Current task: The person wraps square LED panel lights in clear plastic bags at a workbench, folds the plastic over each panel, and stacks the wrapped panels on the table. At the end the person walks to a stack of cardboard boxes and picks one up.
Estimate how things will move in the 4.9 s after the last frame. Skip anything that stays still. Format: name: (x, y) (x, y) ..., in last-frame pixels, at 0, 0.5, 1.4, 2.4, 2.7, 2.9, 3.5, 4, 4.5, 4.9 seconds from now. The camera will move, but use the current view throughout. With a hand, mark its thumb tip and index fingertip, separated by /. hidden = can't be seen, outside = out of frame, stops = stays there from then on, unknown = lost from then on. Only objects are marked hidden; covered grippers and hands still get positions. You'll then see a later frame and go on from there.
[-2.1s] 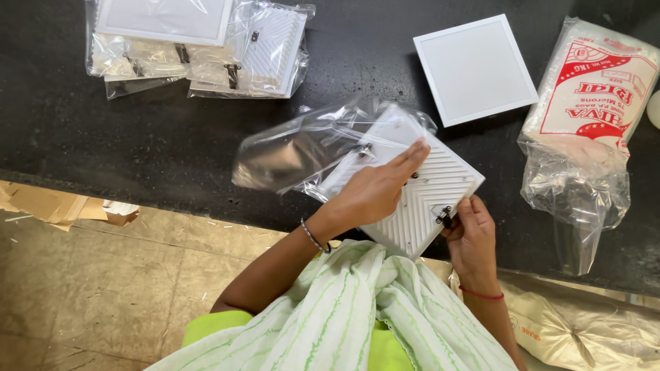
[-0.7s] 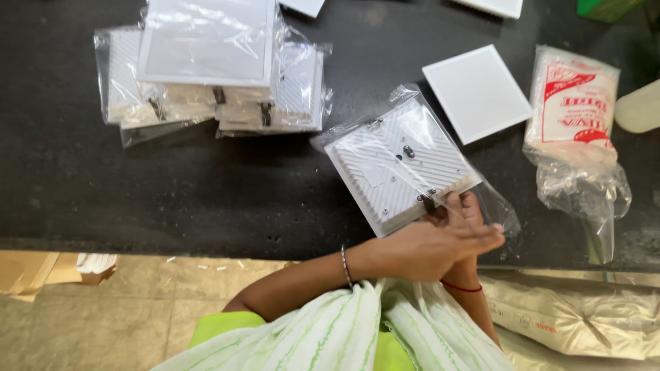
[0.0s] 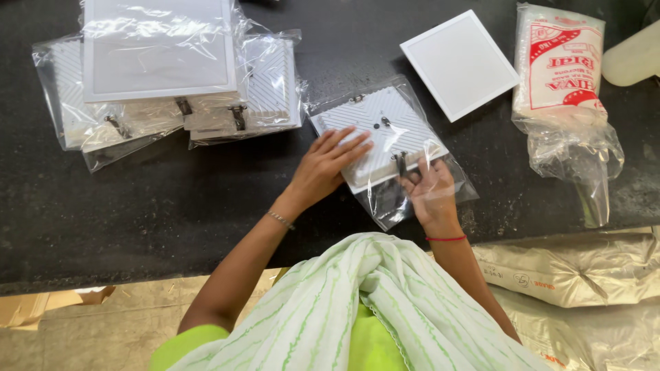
square white LED panel light: (378, 137) (376, 195) (363, 219) (366, 224) (370, 221) (372, 221) (362, 211) (366, 222) (362, 219) (363, 217)
clear plastic bag: (388, 153) (393, 169) (373, 201) (376, 216) (379, 216) (381, 216) (367, 207) (369, 214) stops
left hand: (349, 168)/(372, 141) (340, 159)/(339, 153) (331, 146)/(329, 137) (360, 194)/(368, 183) (357, 185)/(361, 169) (359, 187)/(368, 182) (434, 265)/(464, 194) (378, 174)/(380, 170) (349, 191)/(370, 186) (356, 206)/(354, 191)
right hand: (423, 158)/(418, 151) (540, 128)/(554, 110) (382, 189)/(360, 178) (372, 174)/(365, 186) (370, 175)/(364, 188) (373, 173)/(364, 180) (378, 178)/(366, 178) (370, 177)/(367, 182) (365, 171)/(353, 175) (360, 170)/(353, 178)

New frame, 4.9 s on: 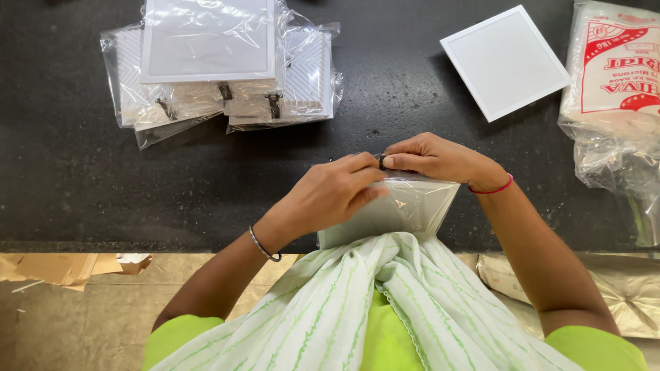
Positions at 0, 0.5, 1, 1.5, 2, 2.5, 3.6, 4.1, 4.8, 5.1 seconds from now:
square white LED panel light: (388, 208) (385, 209) (391, 209) (393, 209) (385, 204) outside (272, 15) (394, 81) (410, 54) (412, 33)
clear plastic bag: (390, 206) (389, 206) (394, 206) (395, 207) (385, 202) (369, 3) (274, 15) (394, 81) (410, 54) (412, 33)
plastic-wrapped square LED panel light: (209, 34) (209, 34) (209, 34) (209, 34) (209, 34) (209, 34) (270, 97) (390, 131) (407, 88) (407, 88)
left hand: (382, 194)/(381, 180) (382, 174)/(377, 164) (385, 165)/(385, 159) (398, 185)/(396, 176) (372, 187)/(374, 151) (186, 107)/(163, 92) (236, 13)/outside (382, 90)/(350, 57) (395, 62)/(366, 35) (472, 90)/(461, 51)
right hand: (389, 161)/(381, 170) (394, 165)/(388, 173) (399, 164)/(385, 165) (397, 165)/(390, 172) (401, 191)/(389, 168) (397, 60)/(415, 1) (327, 36)/(332, 13) (436, 73)/(439, 61) (476, 123)/(480, 110) (515, 203)/(507, 199)

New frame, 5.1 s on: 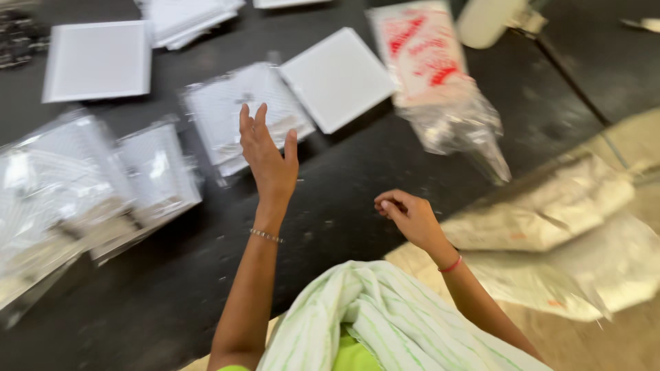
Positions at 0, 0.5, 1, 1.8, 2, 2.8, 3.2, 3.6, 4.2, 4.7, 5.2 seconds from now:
clear plastic bag: hidden (489, 154) (453, 198) (305, 243) (288, 248) (241, 282) (243, 276) (284, 251) (306, 238) (330, 227) (314, 254)
left hand: (295, 133)/(266, 108) (469, 179)/(472, 130) (470, 198)/(462, 162) (219, 249)/(218, 245) (175, 256)/(177, 252) (112, 295)/(108, 289) (97, 294)/(115, 292) (168, 261)/(170, 253) (184, 241)/(221, 255) (183, 239)/(205, 237) (231, 249)/(239, 279)
right hand: (385, 203)/(379, 201) (500, 169)/(502, 162) (485, 170)/(483, 155) (329, 191)/(322, 186) (297, 197)/(292, 189) (226, 161)/(215, 160) (226, 149)/(240, 166) (272, 139)/(275, 147) (313, 105)/(309, 130) (333, 82)/(355, 127) (298, 138)/(302, 174)

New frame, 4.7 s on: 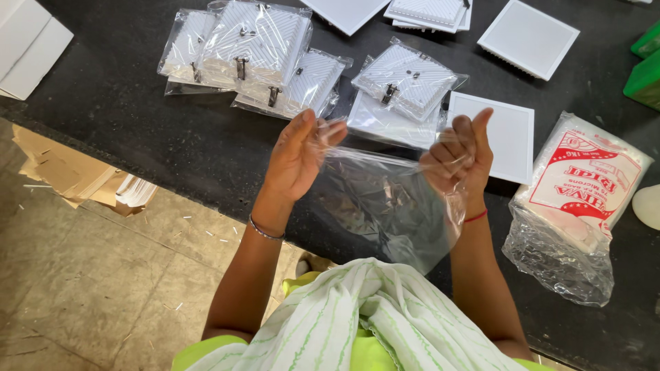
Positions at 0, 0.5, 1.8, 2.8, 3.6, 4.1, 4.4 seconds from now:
square white LED panel light: (493, 137) (493, 137) (493, 137) (493, 137) (500, 125) (541, 142) (409, 229)
clear plastic bag: (387, 201) (357, 210) (261, 177) (248, 161) (274, 167) (292, 191) (298, 198)
left hand: (304, 114)/(314, 127) (313, 156)/(296, 181) (297, 241)/(311, 211) (251, 214)/(261, 190) (290, 193)/(300, 165) (323, 215)/(322, 174) (332, 228)/(333, 184)
right hand: (491, 111)/(474, 156) (431, 119)/(407, 147) (284, 199)/(302, 142) (285, 219)/(274, 197) (503, 163)/(504, 151) (582, 131)/(565, 129) (460, 207)/(447, 204)

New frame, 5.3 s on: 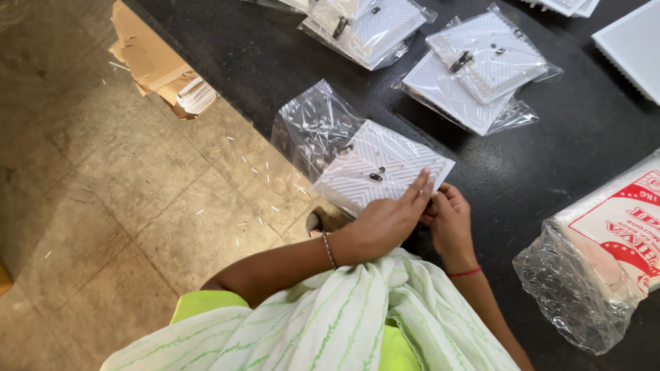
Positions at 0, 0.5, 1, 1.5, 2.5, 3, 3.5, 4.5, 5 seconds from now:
square white LED panel light: (384, 175) (359, 163) (378, 163) (387, 149) (393, 174) (402, 195) (408, 200) (411, 200) (409, 207)
clear plastic bag: (340, 144) (299, 133) (344, 135) (395, 158) (411, 152) (413, 180) (418, 191) (420, 198) (412, 198)
left hand: (402, 214)/(425, 179) (383, 207)/(407, 174) (379, 194)/(404, 162) (362, 240)/(414, 210) (366, 137)/(367, 130) (390, 138)/(388, 134) (411, 153)/(416, 143) (401, 163)/(419, 167) (500, 201)/(517, 184)
right hand: (434, 190)/(428, 183) (416, 183)/(411, 177) (427, 183)/(424, 176) (423, 174)/(423, 164) (488, 142)/(478, 143) (421, 167)/(413, 157) (429, 165)/(419, 164) (425, 163)/(414, 164) (447, 166)/(446, 147)

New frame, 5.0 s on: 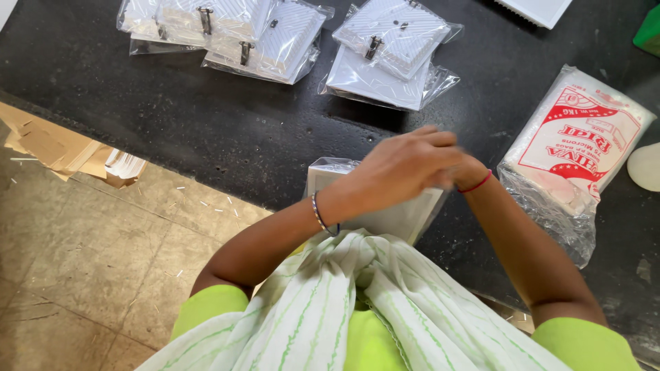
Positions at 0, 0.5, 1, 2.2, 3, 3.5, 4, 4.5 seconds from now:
square white LED panel light: (394, 34) (394, 34) (394, 34) (399, 27) (332, 52) (368, 97) stops
clear plastic bag: (394, 34) (394, 34) (394, 34) (399, 27) (330, 53) (368, 99) stops
square white LED panel light: (376, 206) (375, 204) (380, 197) (382, 199) (396, 54) (342, 46) (345, 50) (345, 50)
clear plastic bag: (376, 201) (377, 202) (380, 197) (380, 198) (397, 48) (343, 45) (347, 50) (347, 50)
left hand: (453, 181)/(463, 160) (362, 174)/(382, 171) (386, 181)/(382, 172) (379, 25)/outside (347, 91)/(319, 57) (334, 99)/(322, 90) (316, 103)/(302, 87) (311, 102)/(303, 86)
right hand: (396, 156)/(389, 137) (380, 157)/(372, 163) (383, 161)/(374, 164) (417, 197)/(415, 176) (448, 50)/(445, 43) (384, 45)/(390, 45) outside outside

